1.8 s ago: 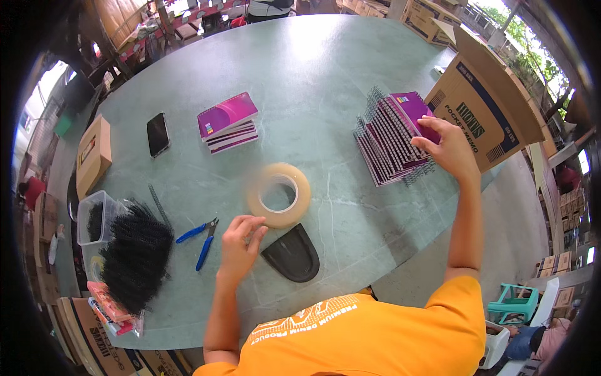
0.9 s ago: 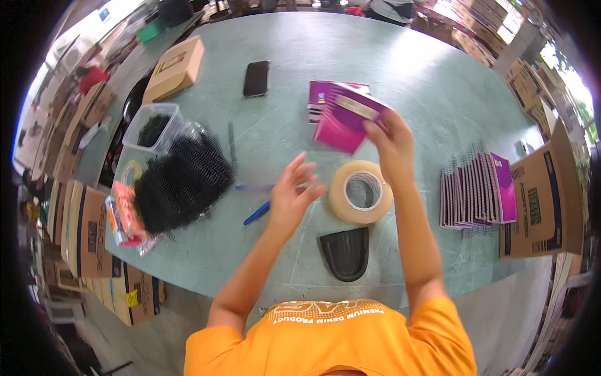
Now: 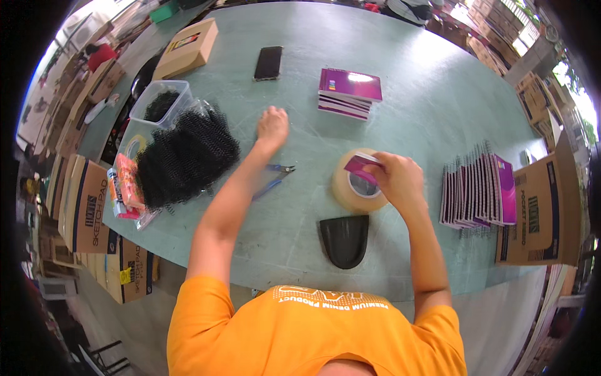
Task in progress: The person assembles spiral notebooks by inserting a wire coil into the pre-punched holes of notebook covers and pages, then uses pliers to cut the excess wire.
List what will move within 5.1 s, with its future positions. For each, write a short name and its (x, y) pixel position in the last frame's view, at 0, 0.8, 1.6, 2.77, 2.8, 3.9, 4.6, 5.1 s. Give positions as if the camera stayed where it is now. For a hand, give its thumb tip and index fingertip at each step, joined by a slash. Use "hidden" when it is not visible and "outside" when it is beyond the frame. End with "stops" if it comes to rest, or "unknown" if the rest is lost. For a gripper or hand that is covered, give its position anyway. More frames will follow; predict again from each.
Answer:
purple pocket notebook: (364, 168) (363, 173) (370, 177) (367, 180) (370, 181) (360, 171) (357, 176) (354, 176)
black wire coil: hidden hidden (337, 164) (324, 162) (331, 164) (340, 166) (338, 162) (284, 158)
black rounded rubber pad: (345, 240) (345, 240) (345, 240) (333, 205) (334, 194) (332, 230) stops
left hand: (281, 119)/(278, 116) (343, 162)/(334, 170) (336, 168)/(334, 151) (317, 189)/(340, 172) (319, 184)/(343, 163) (339, 176)/(333, 162) (336, 164)/(321, 164) (336, 166)/(327, 157)
right hand: (368, 168)/(373, 162) (365, 167)/(360, 160) (348, 170)/(352, 158) (374, 182)/(374, 173) (374, 183)/(374, 174) (360, 181)/(362, 160) (350, 169)/(350, 162) (349, 167)/(352, 157)

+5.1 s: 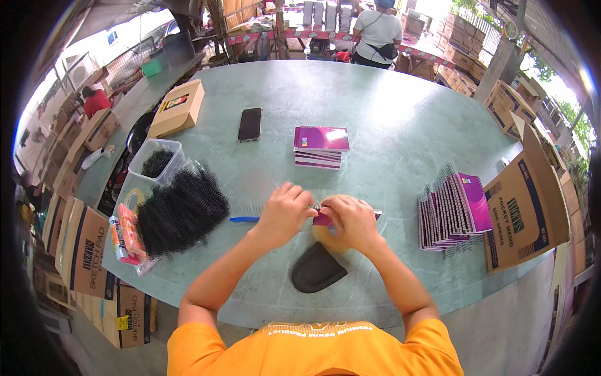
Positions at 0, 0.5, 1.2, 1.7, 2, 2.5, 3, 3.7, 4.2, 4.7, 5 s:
purple pocket notebook: (329, 218) (335, 215) (349, 217) (348, 219) (335, 217) (330, 218) (329, 220) (333, 217) (343, 219) (358, 223) (361, 226)
black wire coil: (268, 209) (299, 202) (281, 201) (272, 203) (306, 205) (323, 210) (325, 211) (306, 208) (301, 203) (296, 203) (320, 205)
black rounded rubber pad: (316, 269) (320, 271) (312, 226) (315, 225) (325, 262) (321, 258) (321, 258) (320, 267) (323, 234) (335, 226) (337, 233)
left hand: (313, 211)/(305, 205) (319, 268)/(315, 242) (304, 230)/(305, 200) (306, 219)/(313, 196) (324, 252)/(328, 235) (321, 217)/(316, 209) (318, 217)/(312, 206) (322, 258)/(316, 241) (313, 234)/(325, 220) (326, 227)/(336, 209) (328, 233)/(339, 215)
right hand: (325, 211)/(326, 203) (328, 210)/(331, 208) (358, 213)/(357, 207) (355, 213)/(355, 206) (346, 216)/(344, 201) (333, 217)/(332, 210) (332, 214)/(335, 207) (333, 214)/(336, 210) (352, 218)/(349, 210) (357, 224)/(353, 214) (360, 223)/(357, 214)

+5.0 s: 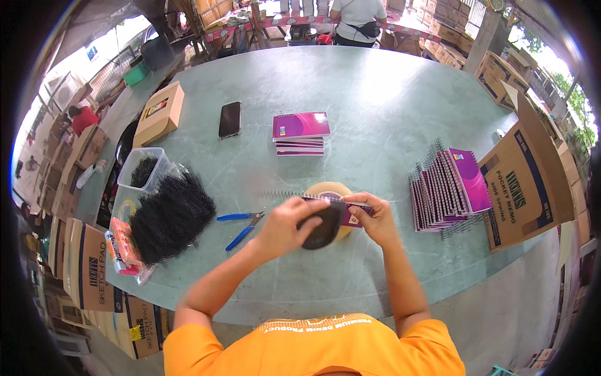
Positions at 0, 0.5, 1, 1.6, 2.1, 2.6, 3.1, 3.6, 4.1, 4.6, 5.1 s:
purple pocket notebook: (348, 213) (352, 212) (336, 211) (336, 212) (333, 214) (340, 213) (341, 213) (343, 212) (341, 215) (341, 224) (343, 208)
black wire coil: (302, 196) (285, 201) (268, 207) (274, 211) (327, 208) (279, 197) (282, 190) (336, 207) (336, 207) (284, 197) (283, 190)
black rounded rubber pad: (321, 224) (323, 212) (326, 263) stops
left hand: (314, 224)/(322, 205) (319, 220)/(327, 198) (327, 212)/(323, 202) (333, 216)/(329, 203) (328, 217)/(323, 202) (333, 213)/(327, 202) (334, 213)/(333, 197) (336, 214)/(331, 201) (333, 212)/(329, 204) (337, 215)/(336, 200) (331, 208)/(333, 197)

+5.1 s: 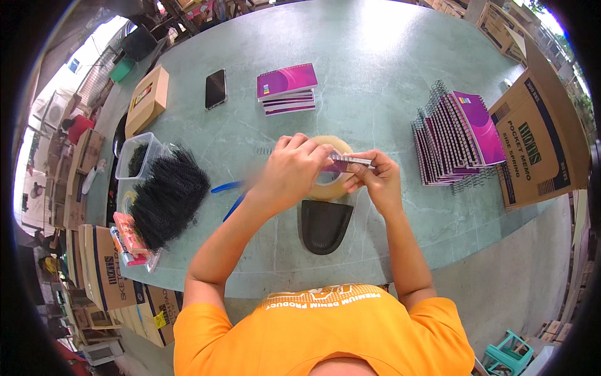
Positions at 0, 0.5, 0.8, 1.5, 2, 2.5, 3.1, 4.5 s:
purple pocket notebook: (338, 164) (329, 163) (337, 167) (333, 161) (338, 160) (302, 150) (298, 157) (488, 127)
black wire coil: (269, 151) (322, 157) (326, 164) (330, 160) (334, 153) (299, 142) (297, 151) (470, 118)
left hand: (324, 165)/(325, 153) (344, 363)/outside (277, 262)/(280, 259) (330, 163)/(327, 148) (337, 159)/(333, 146) (353, 163)/(359, 150) (355, 169)/(359, 161) (330, 175)/(334, 155)
right hand: (350, 167)/(348, 157) (347, 164)/(346, 152) (347, 163)/(347, 155) (342, 163)/(340, 152) (353, 159)/(347, 146) (353, 162)/(348, 160) (355, 165)/(351, 158) (469, 157)/(483, 134)

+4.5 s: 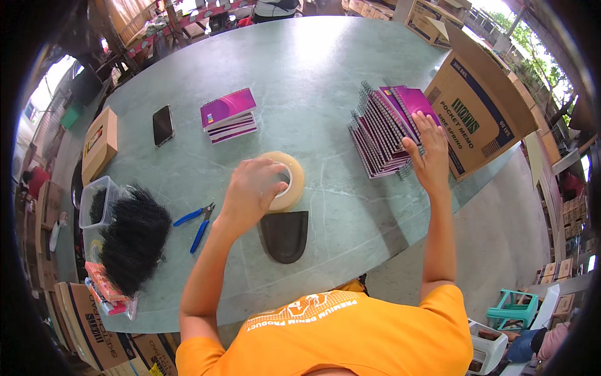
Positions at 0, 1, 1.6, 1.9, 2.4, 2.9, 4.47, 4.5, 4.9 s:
purple pocket notebook: (228, 108) (295, 125) (270, 166) (273, 169) (276, 177) (262, 169) (255, 173) (257, 172) (273, 170)
black wire coil: hidden hidden hidden (168, 175) (186, 165) (212, 151) (233, 174) (233, 173) (257, 167)
black rounded rubber pad: (285, 235) (285, 235) (285, 235) (285, 235) (285, 235) (285, 235) (294, 238) (298, 241) (217, 175)
left hand: (279, 185)/(279, 167) (278, 154)/(280, 144) (152, 199)/(139, 197) (145, 193)/(138, 194) (206, 163)/(203, 158) (211, 151)/(213, 149) (287, 234)/(275, 219) (289, 236)/(276, 218) (209, 197)/(191, 176)
right hand: (405, 139)/(414, 115) (317, 134)/(318, 125) (285, 164)/(287, 155) (290, 165)/(290, 159) (291, 178)/(290, 169) (274, 167)/(269, 157) (264, 168)/(259, 159) (269, 166)/(264, 157) (283, 167)/(281, 160)

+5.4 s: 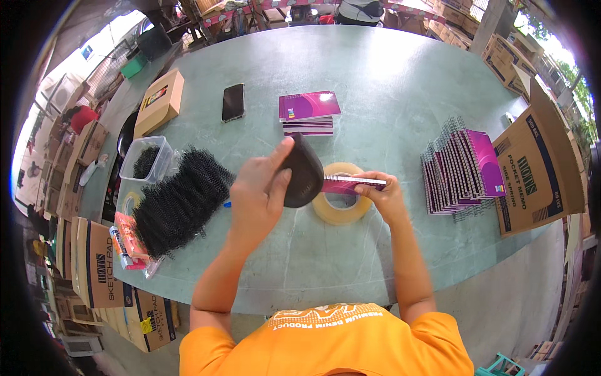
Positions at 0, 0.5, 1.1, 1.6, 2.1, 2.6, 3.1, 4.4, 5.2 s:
purple pocket notebook: (350, 185) (358, 185) (341, 184) (343, 191) (335, 183) (391, 222) (388, 253) (375, 257) (375, 257)
black wire coil: (334, 178) (353, 179) (327, 173) (330, 184) (325, 167) (407, 198) (397, 230) (379, 236) (379, 236)
black rounded rubber pad: (299, 171) (323, 181) (341, 254) (328, 260) (330, 256) (321, 251) stops
left hand: (283, 175)/(290, 141) (310, 178)/(319, 148) (339, 243)/(338, 227) (330, 234)/(327, 222) (337, 266)/(337, 258) (353, 319)/(356, 304) (372, 288)/(370, 271) (376, 318)/(379, 311) (369, 319)/(372, 312)
right hand: (353, 189)/(352, 179) (353, 191)/(352, 180) (351, 189)/(347, 175) (362, 192)/(358, 183) (351, 187)/(351, 180) (424, 222)/(417, 223) (410, 255)/(411, 250) (444, 274)/(445, 272) (438, 271)/(442, 271)

